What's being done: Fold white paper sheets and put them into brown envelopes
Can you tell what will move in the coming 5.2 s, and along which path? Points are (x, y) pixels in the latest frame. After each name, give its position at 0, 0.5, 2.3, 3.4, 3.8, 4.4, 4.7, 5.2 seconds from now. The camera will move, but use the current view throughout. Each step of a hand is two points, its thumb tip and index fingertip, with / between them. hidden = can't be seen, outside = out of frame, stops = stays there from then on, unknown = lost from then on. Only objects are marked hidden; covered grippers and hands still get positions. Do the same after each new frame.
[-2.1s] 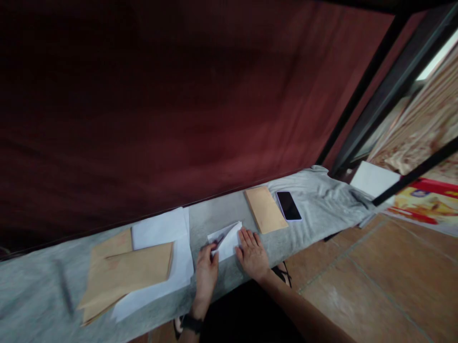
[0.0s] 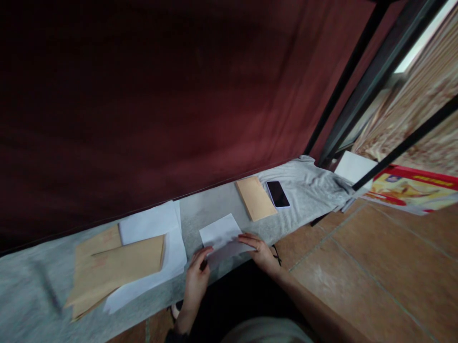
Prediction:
folded white paper sheet: (223, 241) (224, 231) (223, 230) stops
left hand: (207, 263)/(213, 252) (209, 247)/(208, 247) (200, 241)/(210, 236) (207, 237)/(207, 230) (214, 235)/(213, 227) (218, 237)/(213, 223) (216, 237)/(208, 224) (215, 237)/(208, 225)
right hand: (245, 250)/(235, 241) (244, 221)/(241, 224) unknown

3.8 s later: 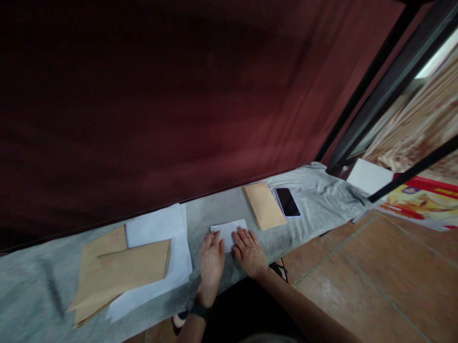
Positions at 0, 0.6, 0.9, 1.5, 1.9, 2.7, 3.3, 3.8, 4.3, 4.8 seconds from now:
folded white paper sheet: (228, 235) (228, 234) (228, 236) (228, 235) (229, 236) (229, 225) (224, 238) stops
left hand: (221, 242)/(220, 233) (224, 244)/(220, 228) (222, 244)/(215, 230) (222, 244)/(215, 230) (218, 243)/(210, 230) (212, 234)/(211, 228) (208, 243)/(201, 227) (212, 244)/(206, 230) (231, 250)/(225, 234) (215, 252)/(210, 237)
right hand: (235, 248)/(233, 235) (234, 240)/(232, 226) (240, 237)/(239, 222) (231, 251)/(230, 235) (238, 251)/(237, 234) (235, 230)/(226, 223) unknown

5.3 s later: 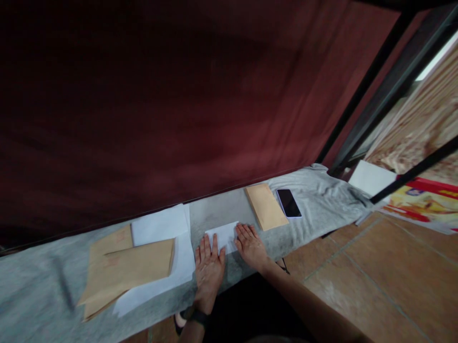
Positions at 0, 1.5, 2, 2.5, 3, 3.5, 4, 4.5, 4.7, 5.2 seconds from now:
left hand: (221, 250)/(215, 235) (225, 245)/(216, 231) (229, 245)/(219, 231) (239, 245)/(237, 231) (233, 261)/(224, 243) (231, 269)/(225, 249) (230, 262)/(224, 245) (225, 243)/(213, 232) (227, 243)/(211, 232) (214, 249)/(207, 236)
right hand: (236, 241)/(235, 229) (233, 242)/(232, 230) (236, 250)/(232, 237) (243, 261)/(237, 247) (244, 261)/(238, 246) (235, 255)/(230, 242) (238, 241)/(236, 227) (239, 241)/(236, 227) (236, 244)/(236, 227) (239, 241)/(236, 227)

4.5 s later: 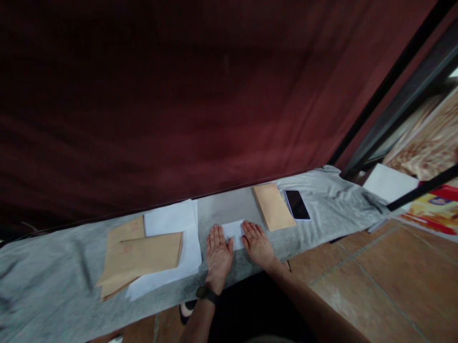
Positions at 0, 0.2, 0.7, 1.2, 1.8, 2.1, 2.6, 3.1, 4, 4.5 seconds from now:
folded white paper sheet: (230, 236) (230, 235) (229, 237) (228, 237) (236, 225) (236, 229) (234, 234) (241, 240) (235, 237) (237, 237)
left hand: (230, 240)/(219, 228) (232, 241)/(217, 229) (219, 245)/(214, 232) (217, 242)/(208, 231) (219, 235)/(221, 231) (224, 242)/(216, 231) (221, 240)/(218, 238) (219, 257)/(228, 251) (241, 248)/(234, 232) (232, 251)/(225, 236)
right hand: (244, 239)/(241, 226) (241, 242)/(242, 225) (244, 239)/(242, 226) (244, 239)/(242, 225) (243, 230)/(234, 224) (245, 231)/(239, 229) (253, 230)/(250, 233) unknown

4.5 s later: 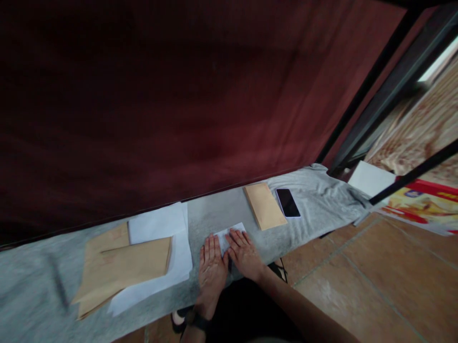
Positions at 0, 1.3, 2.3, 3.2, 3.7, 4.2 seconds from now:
brown envelope: (128, 266) (128, 266) (128, 266) (122, 271) (178, 262) (194, 273)
left hand: (224, 254)/(217, 238) (211, 254)/(206, 242) (210, 255)/(213, 254) (162, 271)/(165, 263) (212, 268)/(217, 259) (215, 285)/(208, 245)
right hand: (229, 250)/(227, 236) (240, 254)/(237, 238) unknown

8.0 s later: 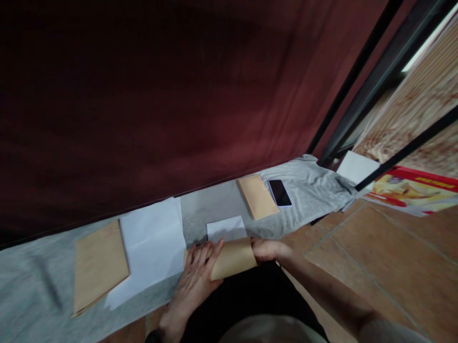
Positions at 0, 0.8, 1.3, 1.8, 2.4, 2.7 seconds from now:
folded white paper sheet: (227, 232) (226, 232) (226, 226) (233, 220) (232, 234) (229, 235)
brown envelope: (220, 260) (183, 269) (183, 267) (185, 266) (186, 264) (197, 258)
left hand: (216, 274)/(221, 243) (185, 282)/(174, 254) (186, 280)/(171, 255) (187, 280)/(172, 254) (189, 277)/(177, 251) (201, 268)/(188, 243)

